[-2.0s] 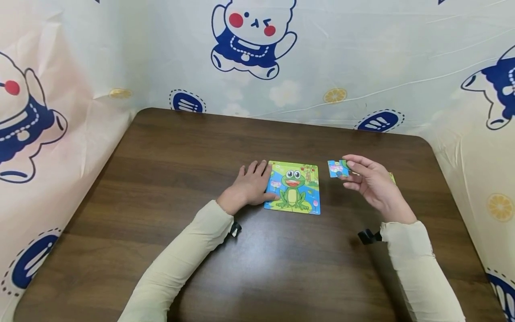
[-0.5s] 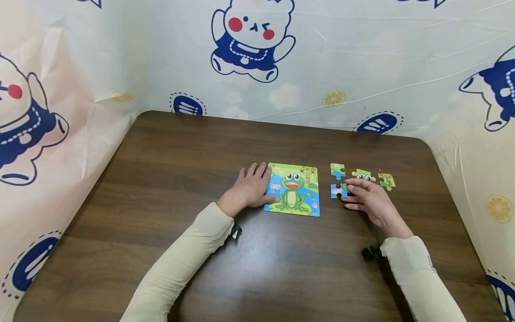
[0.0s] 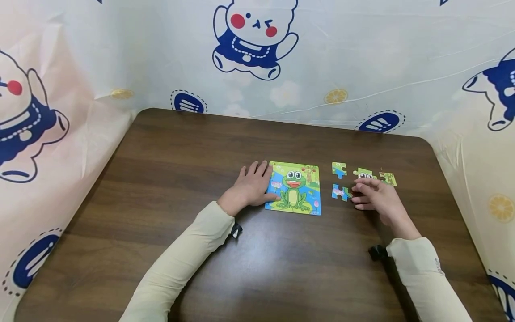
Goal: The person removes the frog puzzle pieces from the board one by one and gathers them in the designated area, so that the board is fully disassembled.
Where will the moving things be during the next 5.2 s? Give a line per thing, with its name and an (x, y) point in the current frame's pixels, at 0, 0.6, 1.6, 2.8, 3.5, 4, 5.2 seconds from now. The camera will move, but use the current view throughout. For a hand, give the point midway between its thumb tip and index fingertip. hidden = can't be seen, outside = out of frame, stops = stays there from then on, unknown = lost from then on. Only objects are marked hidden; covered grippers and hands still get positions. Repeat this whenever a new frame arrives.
frog mouth puzzle piece: (293, 187) (293, 187) (293, 187) (293, 187) (292, 186) (293, 183) (335, 161)
right hand: (349, 181) (360, 155) (306, 154) (287, 174) (287, 175) (288, 174) (328, 149)

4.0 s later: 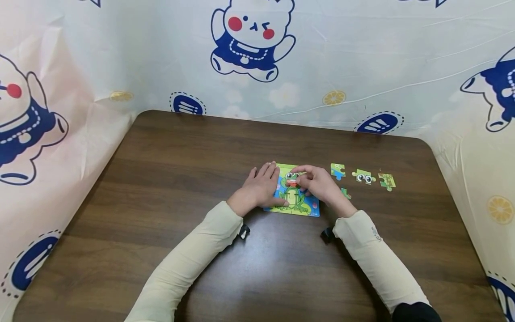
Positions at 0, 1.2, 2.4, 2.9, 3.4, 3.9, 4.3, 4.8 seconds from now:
frog mouth puzzle piece: (291, 184) (332, 162) (383, 170) (394, 170) (391, 171) (371, 193) (368, 197) (367, 198)
right hand: (287, 175) (326, 150) (378, 158) (392, 159) (388, 161) (367, 182) (364, 187) (369, 187)

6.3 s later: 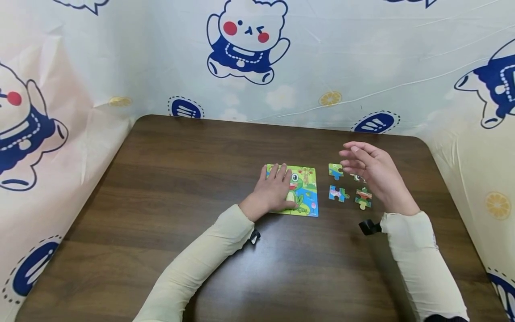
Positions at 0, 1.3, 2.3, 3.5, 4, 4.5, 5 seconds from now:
blue and green pond puzzle piece: (307, 191) (307, 191) (306, 187) (320, 167) (333, 162) (357, 166) (391, 175)
right hand: (339, 147) (302, 175) (300, 182) (317, 157) (331, 152) (355, 156) (393, 165)

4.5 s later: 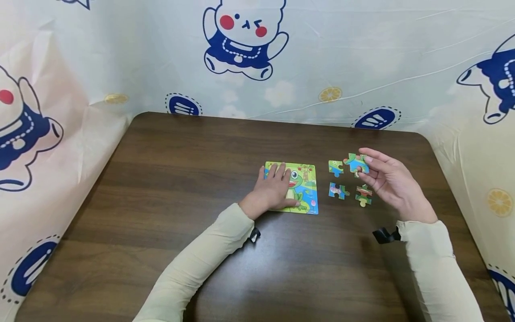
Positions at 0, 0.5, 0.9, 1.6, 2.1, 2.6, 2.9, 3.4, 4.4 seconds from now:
blue and green pond puzzle piece: (357, 164) (392, 172) (408, 176) (420, 181) (403, 190) (396, 199) (395, 203) (390, 205) (390, 205)
right hand: (355, 154) (394, 162) (411, 166) (420, 171) (402, 181) (394, 188) (388, 192) (398, 193) (347, 173)

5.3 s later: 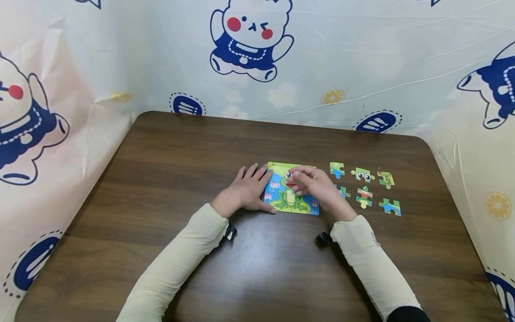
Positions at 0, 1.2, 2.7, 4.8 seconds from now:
blue corner puzzle piece with lily pad: (274, 201) (273, 200) (291, 176) (355, 176)
right hand: (284, 173) (269, 185) (288, 168) (355, 170)

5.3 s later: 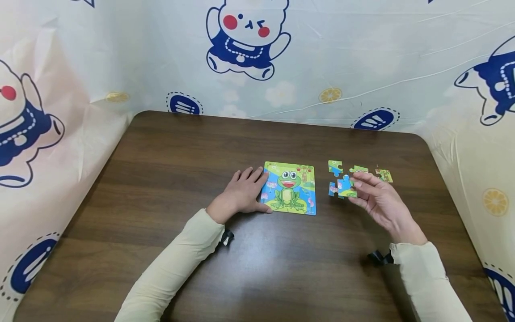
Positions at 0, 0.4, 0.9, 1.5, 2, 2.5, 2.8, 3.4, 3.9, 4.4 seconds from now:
blue corner puzzle piece with lily pad: (347, 187) (340, 204) (336, 214) (331, 216) stops
right hand: (348, 179) (337, 196) (337, 204) (344, 201) (364, 175) (360, 151) (331, 149) (304, 158) (289, 179) (284, 189)

